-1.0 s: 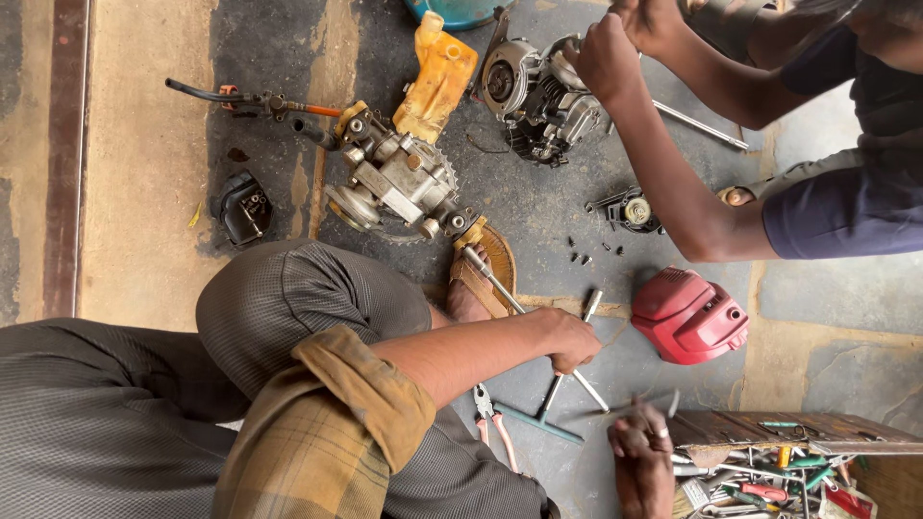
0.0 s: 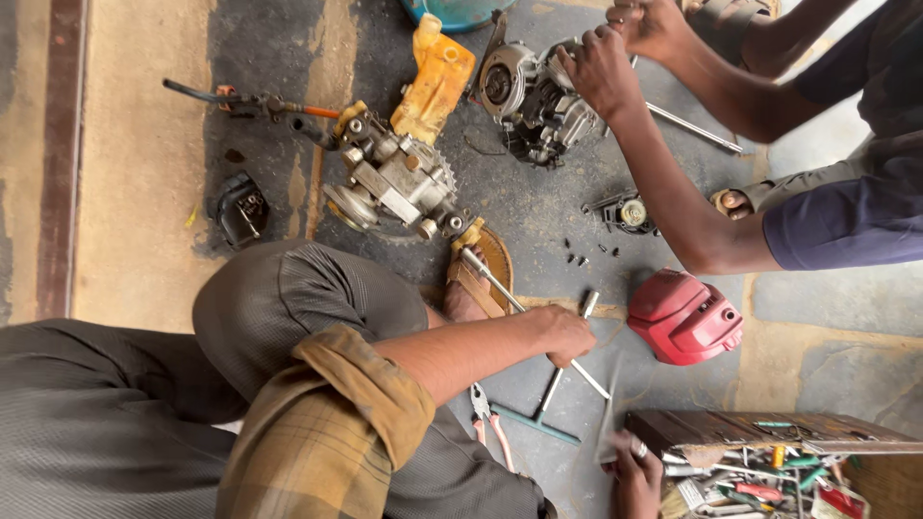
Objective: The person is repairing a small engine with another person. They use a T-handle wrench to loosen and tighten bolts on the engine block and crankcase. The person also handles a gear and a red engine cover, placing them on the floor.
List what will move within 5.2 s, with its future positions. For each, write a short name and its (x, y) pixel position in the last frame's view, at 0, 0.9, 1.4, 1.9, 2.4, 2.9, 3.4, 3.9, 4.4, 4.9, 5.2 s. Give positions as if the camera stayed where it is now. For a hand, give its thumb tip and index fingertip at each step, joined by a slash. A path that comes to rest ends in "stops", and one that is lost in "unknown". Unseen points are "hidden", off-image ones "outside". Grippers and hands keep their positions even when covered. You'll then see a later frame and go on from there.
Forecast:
steel T-handle socket wrench: (542, 334) (541, 330) (538, 332) (546, 343) (551, 371) (564, 374) (545, 369) (519, 402) (573, 395) hidden hidden
left hand: (559, 358)/(567, 359) (552, 354)/(562, 356) (546, 353)/(551, 357) (509, 285)/(513, 279) (485, 280)/(488, 278) (509, 288)/(517, 281) (513, 264)/(513, 263) (498, 193)/(499, 203) (474, 115)/(479, 103) (154, 82)/(159, 88) (253, 198)/(246, 200)
right hand: (620, 446)/(614, 428) (636, 419)/(635, 412) (590, 406)/(586, 386) (612, 414)/(593, 412) (614, 433)/(594, 432) (615, 433)/(596, 433) (572, 435)/(557, 429) (541, 431)/(529, 423) (631, 306)/(626, 298) (572, 42)/(564, 37) (571, 56)/(578, 44)

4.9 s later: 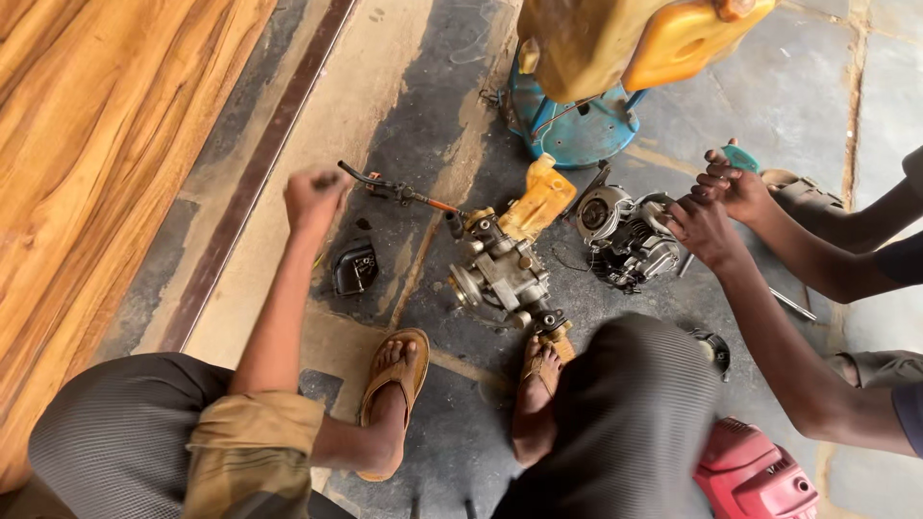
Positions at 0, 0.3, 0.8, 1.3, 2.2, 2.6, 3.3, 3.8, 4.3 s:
metal pump crankcase with gear: (503, 274) (503, 274) (503, 274) (503, 274) (503, 274) (503, 274) (497, 284) (488, 267) (492, 251)
left hand: (345, 181)/(347, 185) (365, 275)/(357, 275) (356, 295)/(357, 287) (355, 284)/(347, 268) (435, 185)/(435, 181) (534, 286)/(557, 247) (503, 304)/(516, 230) (484, 223)/(449, 245) (475, 216)/(445, 247)
right hand: (668, 216)/(662, 209) (666, 225)/(671, 217) (661, 229)/(638, 218) (659, 220)/(642, 214) (679, 237)/(659, 234) (763, 309)/(748, 295) outside/(756, 515) (716, 511)/(749, 492) (667, 464)/(688, 443)

